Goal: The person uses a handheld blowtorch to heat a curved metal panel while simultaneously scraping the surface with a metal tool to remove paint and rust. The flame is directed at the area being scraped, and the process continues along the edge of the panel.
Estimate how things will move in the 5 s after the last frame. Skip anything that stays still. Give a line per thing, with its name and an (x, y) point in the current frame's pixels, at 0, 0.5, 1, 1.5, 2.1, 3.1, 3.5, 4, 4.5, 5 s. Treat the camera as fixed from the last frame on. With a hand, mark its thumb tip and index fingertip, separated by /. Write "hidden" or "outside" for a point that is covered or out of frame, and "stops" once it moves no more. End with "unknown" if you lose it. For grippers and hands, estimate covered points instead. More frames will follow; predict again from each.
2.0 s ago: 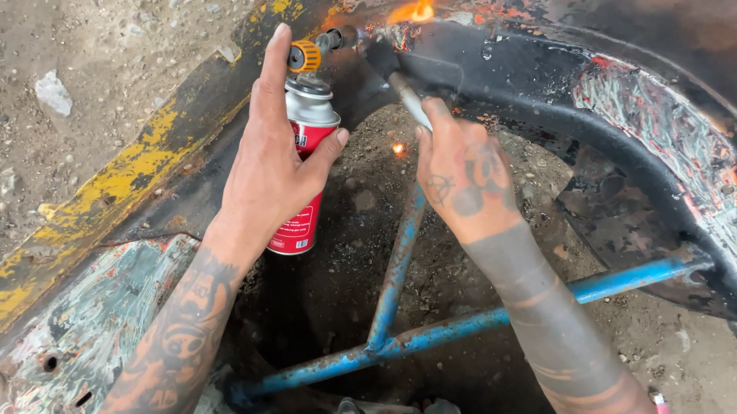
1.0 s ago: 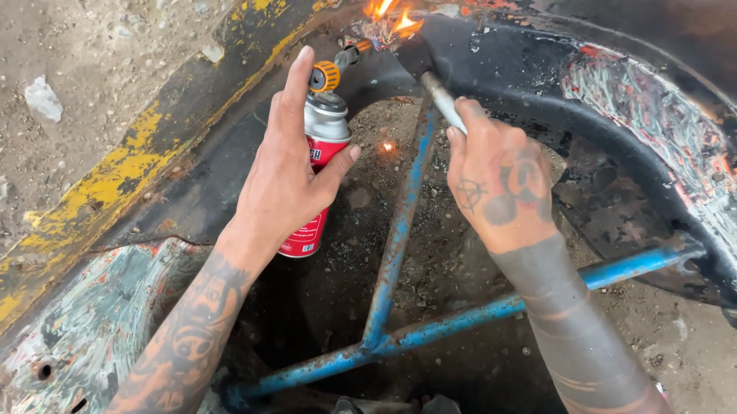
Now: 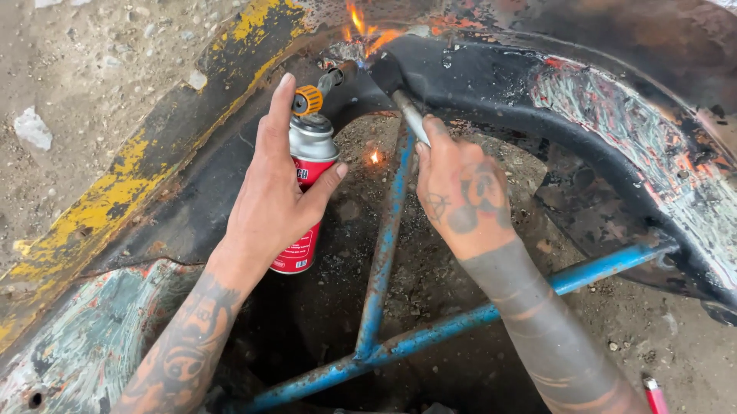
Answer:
red canister blowtorch with orange knob: (309, 170) (303, 163) (299, 166) (293, 161) (284, 154) (324, 157) (320, 151) (326, 151) (324, 156) (322, 157)
metal scraper with silver handle: (403, 102) (388, 96) (392, 93) (381, 113) (372, 95) (427, 114) (421, 100) (429, 111) (419, 108) (414, 95)
left hand: (339, 168)/(285, 82) (331, 164)/(276, 78) (330, 159)/(270, 74) (325, 158)/(261, 71) (315, 152)/(247, 63) (352, 157)/(310, 69) (350, 152)/(303, 62) (356, 153)/(311, 63) (356, 152)/(311, 61) (354, 150)/(306, 58)
right hand: (420, 145)/(424, 126) (403, 144)/(406, 123) (407, 139)/(413, 121) (398, 155)/(402, 134) (389, 145)/(390, 125) (443, 152)/(451, 140) (437, 142)/(445, 142) (447, 151)/(453, 143) (431, 149)/(444, 128) (430, 138)/(439, 126)

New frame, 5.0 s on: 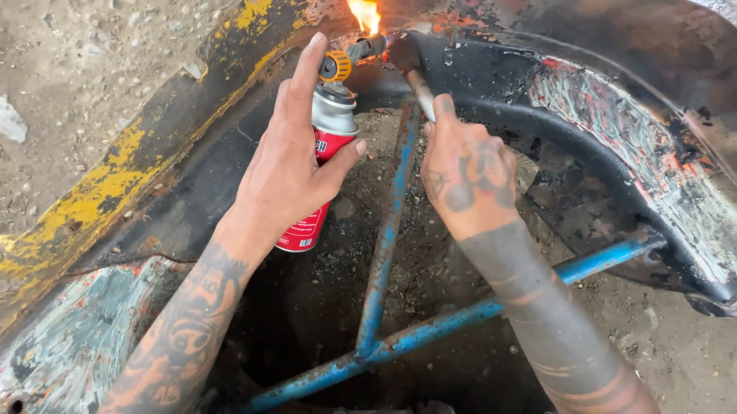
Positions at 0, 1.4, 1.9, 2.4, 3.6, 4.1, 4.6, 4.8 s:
metal scraper with silver handle: (418, 85) (411, 86) (448, 92) (439, 92) (411, 107) (428, 65) (479, 74) (418, 72)
right hand: (433, 129)/(442, 117) (426, 134)/(436, 127) (462, 139)/(473, 140) (456, 130)/(467, 136) (432, 141)/(437, 114) (459, 88)/(460, 70) (509, 96)/(508, 91) (453, 96)/(453, 84)

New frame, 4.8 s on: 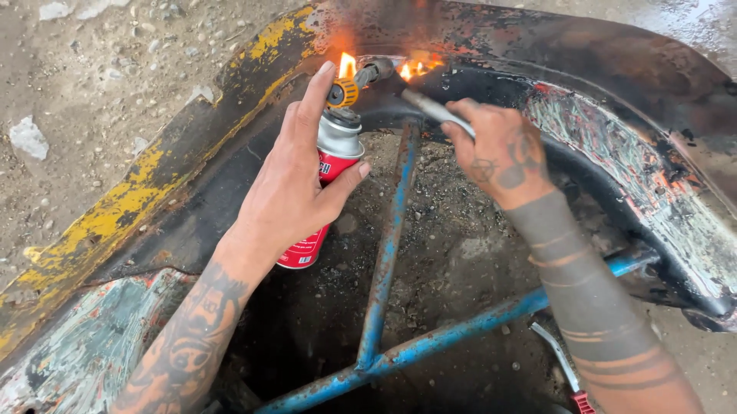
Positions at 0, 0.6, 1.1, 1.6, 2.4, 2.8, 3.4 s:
red canister blowtorch with orange knob: (332, 167) (316, 157) (313, 155) (326, 161) (337, 167) stops
metal scraper with silver handle: (418, 101) (391, 122) (394, 115) (453, 128) (435, 125) (426, 128) (426, 125)
left hand: (363, 164)/(327, 70) (347, 157)/(302, 59) (345, 156)/(300, 56) (352, 166)/(324, 68) (364, 171)/(337, 76) stops
right hand: (451, 123)/(451, 111) (413, 145)/(413, 130) (409, 149)/(409, 135) (477, 166)/(477, 141) (455, 162)/(454, 153) (438, 162)/(447, 148) (439, 163)/(447, 151)

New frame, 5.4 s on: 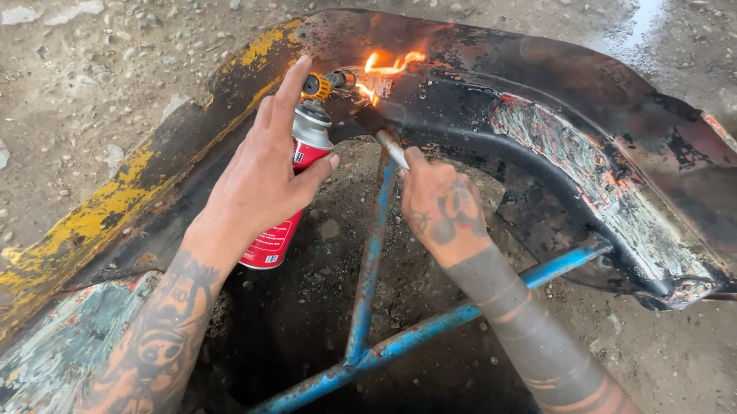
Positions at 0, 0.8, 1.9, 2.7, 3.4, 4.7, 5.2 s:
red canister blowtorch with orange knob: (306, 156) (301, 159) (295, 151) (311, 159) (343, 175) stops
metal scraper with silver handle: (387, 141) (381, 117) (420, 116) (449, 127) (436, 150) (423, 124) (445, 142)
left hand: (330, 160)/(303, 57) (326, 161)/(297, 59) (321, 157)/(285, 53) (340, 166)/(307, 65) (371, 177)/(345, 91) (368, 173)/(341, 84) (366, 170)/(339, 82)
right hand: (404, 172)/(407, 159) (398, 155)/(402, 147) (434, 144)/(434, 131) (464, 151)/(463, 142) (455, 177)/(454, 169) (441, 155)/(446, 162) (458, 165)/(464, 172)

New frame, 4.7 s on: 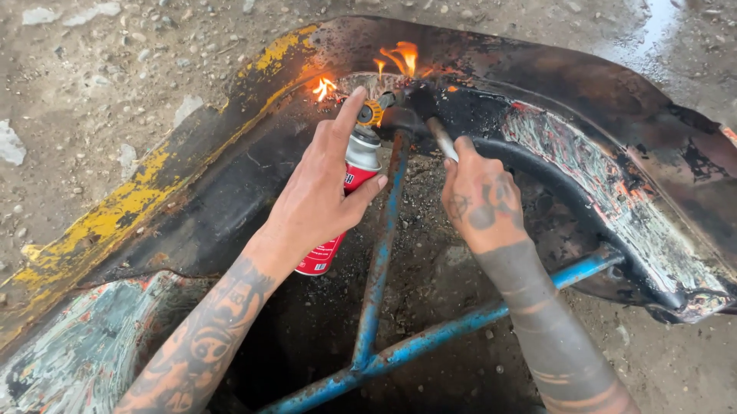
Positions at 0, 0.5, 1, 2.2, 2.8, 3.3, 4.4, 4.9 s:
red canister blowtorch with orange knob: (355, 177) (355, 173) (369, 182) (443, 190) (490, 194) (473, 196) (413, 186) (410, 174)
metal scraper with silver handle: (436, 129) (458, 146) (441, 128) (464, 148) (453, 139) (478, 132) (460, 127) (455, 136)
left hand: (381, 176)/(358, 88) (380, 173)/(356, 86) (397, 188)/(361, 98) (483, 182)/(409, 95) (524, 184)/(452, 90) (507, 190)/(440, 92) (443, 179)/(386, 87) (442, 170)/(385, 73)
right hand: (454, 160)/(458, 167) (470, 170)/(476, 177) (452, 164)/(454, 167) (487, 186)/(477, 162) (468, 174)/(460, 161) (498, 163)/(488, 151) (480, 155)/(488, 158) (465, 153)/(474, 152)

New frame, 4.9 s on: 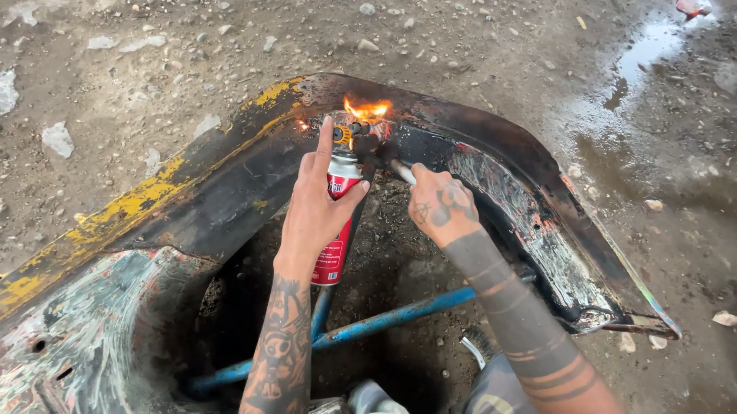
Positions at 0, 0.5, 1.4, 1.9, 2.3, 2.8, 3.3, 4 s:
red canister blowtorch with orange knob: (341, 190) (341, 189) (349, 190) (345, 190) (344, 191) (324, 184) (302, 184) (281, 180)
metal scraper with silver handle: (397, 168) (394, 161) (398, 155) (408, 160) (398, 150) (405, 143) (375, 150) (375, 143)
left hand: (365, 190)/(326, 122) (366, 190)/(327, 119) (372, 190)/(340, 117) (368, 188)/(332, 114) (368, 187)/(331, 112) (352, 180)/(306, 102) (327, 176)/(278, 104) (307, 172)/(252, 102)
right hand: (402, 182)/(414, 182) (402, 182)/(411, 174) (411, 173)/(416, 171) (420, 179)/(423, 177) (406, 165)/(409, 163) (420, 158)/(421, 156) (392, 165)/(402, 165) (390, 157)/(398, 151)

